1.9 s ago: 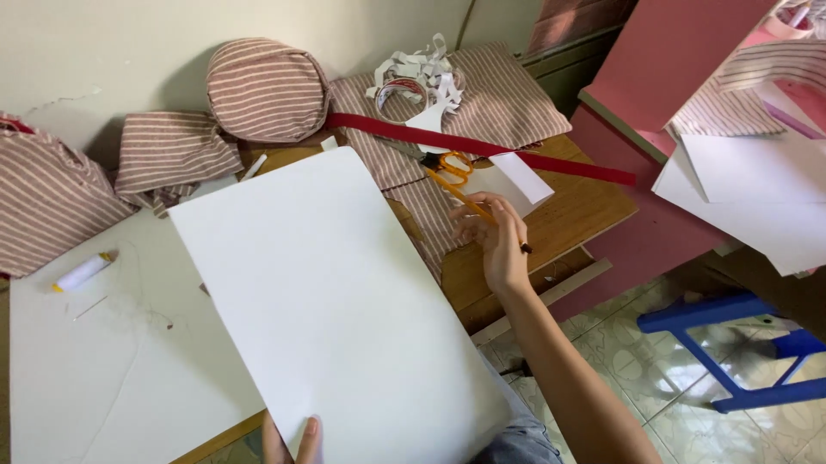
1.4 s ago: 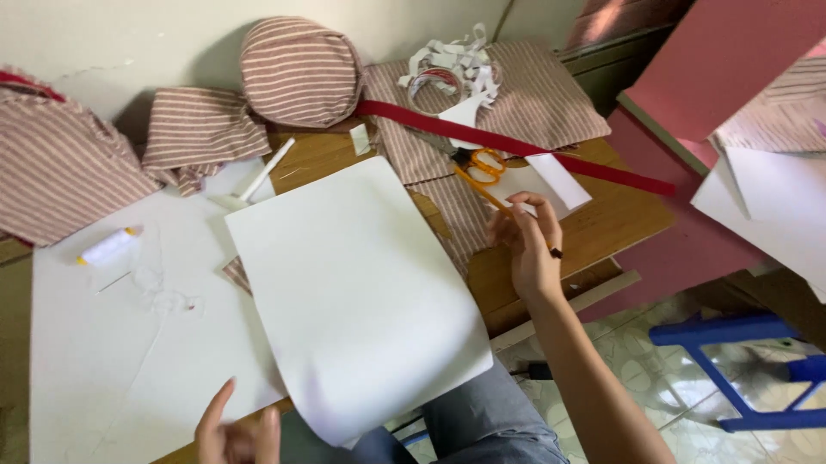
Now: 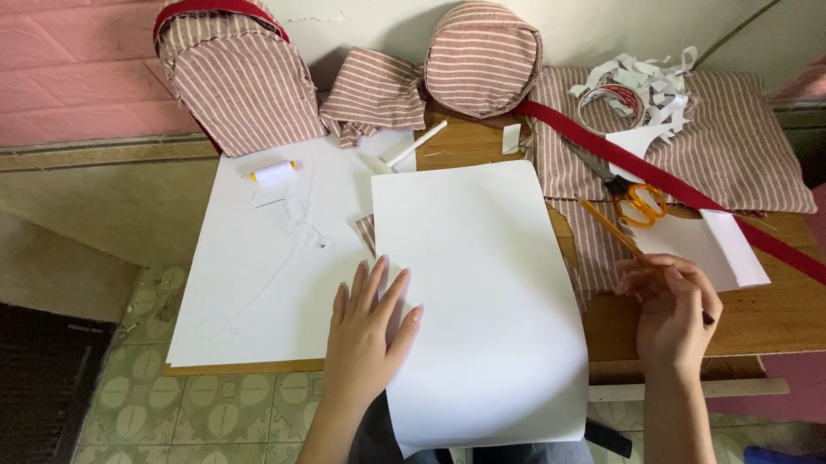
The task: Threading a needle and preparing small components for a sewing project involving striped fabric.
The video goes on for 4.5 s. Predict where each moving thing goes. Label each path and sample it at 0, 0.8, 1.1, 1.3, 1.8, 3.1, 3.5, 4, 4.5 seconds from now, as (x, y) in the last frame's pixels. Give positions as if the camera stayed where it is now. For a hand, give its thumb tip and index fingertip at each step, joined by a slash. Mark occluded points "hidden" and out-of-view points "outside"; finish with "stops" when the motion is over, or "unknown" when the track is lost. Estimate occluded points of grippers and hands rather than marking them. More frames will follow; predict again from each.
orange pencil: (641, 255) (641, 226) (627, 224) (603, 236) (570, 253) (516, 198) stops
small white paper piece: (511, 138) (511, 138) (511, 138) (511, 138) (511, 138) (479, 152) (472, 167) (475, 176) (481, 175)
left hand: (419, 315)/(408, 272) (407, 309)/(401, 273) (406, 309)/(399, 273) (404, 309)/(400, 275) (479, 169)/(482, 158) (485, 147)/(477, 130) (464, 155)/(462, 147) (468, 159)/(467, 150) (473, 164)/(471, 153)
right hand: (668, 276)/(645, 265) (637, 276)/(633, 259) (606, 278)/(628, 243) (599, 275)/(611, 248) (588, 285)/(591, 261) (492, 152)/(492, 142) (485, 174)/(483, 165) (479, 171)/(475, 161) (485, 165)/(483, 154)

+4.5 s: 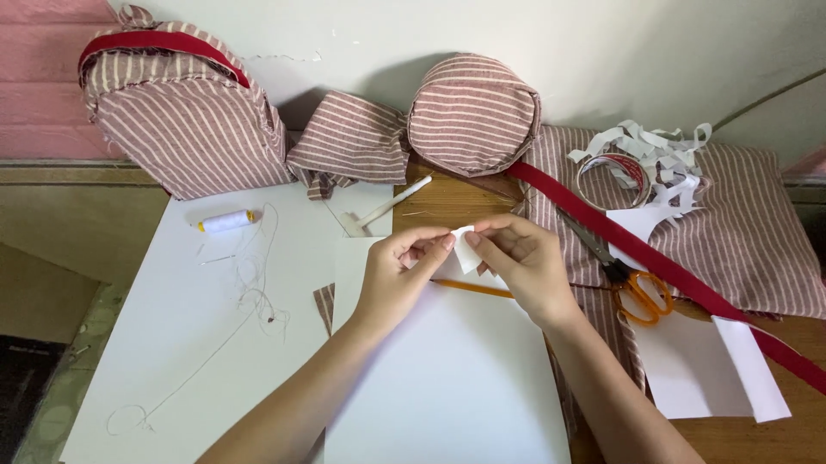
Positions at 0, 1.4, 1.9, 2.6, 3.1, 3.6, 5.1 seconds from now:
left hand: (454, 243)/(453, 228) (455, 243)/(457, 238) (455, 243)/(457, 241) (456, 247)/(457, 226) (457, 250)/(459, 215) (453, 251)/(452, 213) (466, 256)/(457, 228)

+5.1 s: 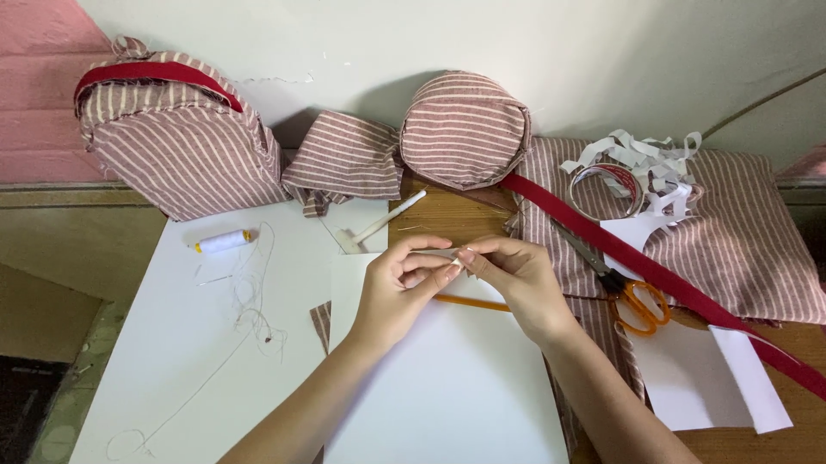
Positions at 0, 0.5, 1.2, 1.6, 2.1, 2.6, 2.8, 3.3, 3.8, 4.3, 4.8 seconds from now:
small white paper piece: (453, 255) (454, 257) (452, 256) (460, 260) (457, 259) (457, 260) (458, 260) (462, 260) (451, 272) (457, 277) (459, 279)
left hand: (459, 270)/(450, 242) (456, 273)/(447, 240) (454, 271)/(435, 249) (455, 270)/(443, 244) (453, 270)/(443, 240) (455, 271)/(440, 248) (454, 272)/(439, 250) (459, 274)/(443, 253) (451, 268)/(437, 235) (455, 270)/(430, 243) (456, 272)/(419, 260)

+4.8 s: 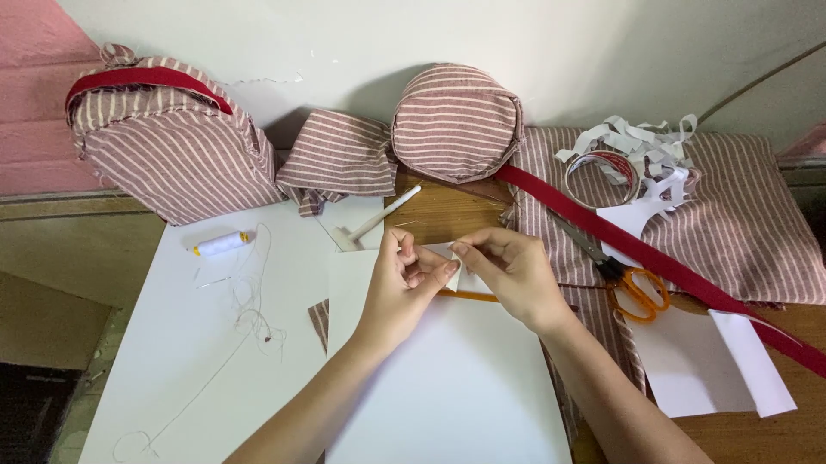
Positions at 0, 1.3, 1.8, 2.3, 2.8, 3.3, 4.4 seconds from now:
small white paper piece: (454, 272) (458, 247) (455, 243) (457, 241) (460, 245) (461, 248) (454, 244)
left hand: (452, 265)/(414, 255) (455, 268)/(433, 246) (448, 261)/(427, 242) (450, 261)/(430, 244) (451, 264)/(432, 249) (457, 268)/(437, 254) (450, 264)/(427, 252)
right hand: (458, 248)/(451, 248) (497, 226)/(480, 221) (454, 257)/(446, 253) (447, 252)/(447, 255) (456, 247)/(459, 245) (459, 243)/(458, 241) (483, 222)/(468, 224)

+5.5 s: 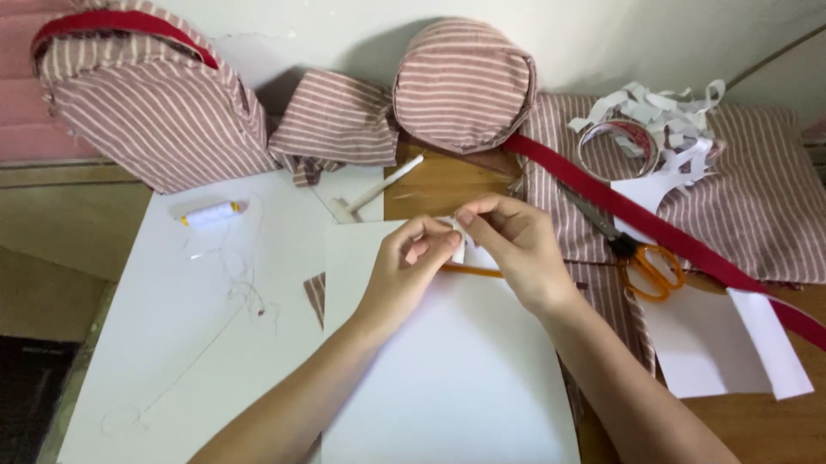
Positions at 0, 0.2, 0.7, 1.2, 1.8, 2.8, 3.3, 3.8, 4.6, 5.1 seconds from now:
small white paper piece: (458, 242) (463, 233) (472, 226) (473, 227) (463, 217) (461, 211) (465, 208) (467, 206) (440, 207) (448, 205)
left hand: (459, 233)/(457, 235) (461, 236)/(458, 239) (468, 243)/(463, 245) (471, 250)/(466, 252) (467, 233)/(463, 217) (461, 302)/(462, 281) unknown
right hand: (461, 211)/(457, 209) (467, 207)/(463, 207) (475, 200)/(470, 203) (475, 200)/(469, 203) (468, 200)/(463, 207) (477, 203)/(475, 198) (482, 200)/(478, 196) (482, 198)/(480, 198) (440, 228)/(436, 224) (453, 224)/(454, 216)

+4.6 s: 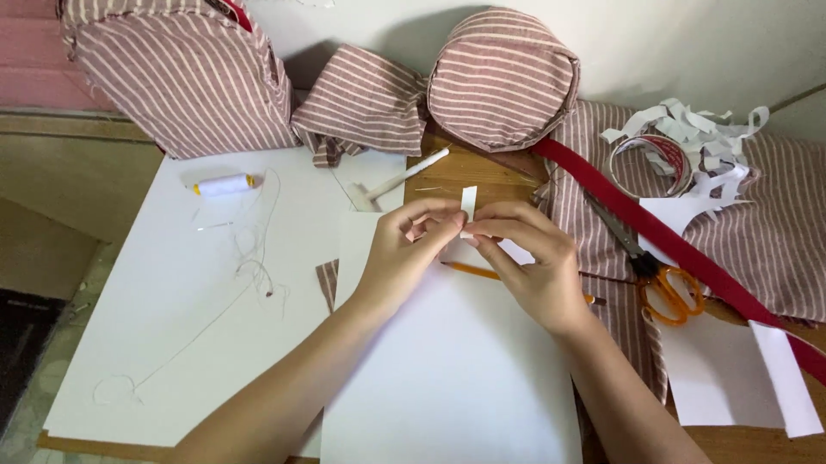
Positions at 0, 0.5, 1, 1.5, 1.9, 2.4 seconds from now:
left hand: (463, 220)/(465, 207) (470, 223)/(471, 206) (473, 229)/(474, 213) (474, 227)/(465, 190) (473, 225)/(460, 189) (464, 224)/(456, 192)
right hand: (466, 230)/(464, 226) (477, 227)/(480, 219) (475, 233)/(485, 215) (472, 237)/(476, 219) (472, 238)/(473, 219) (471, 233)/(468, 211)

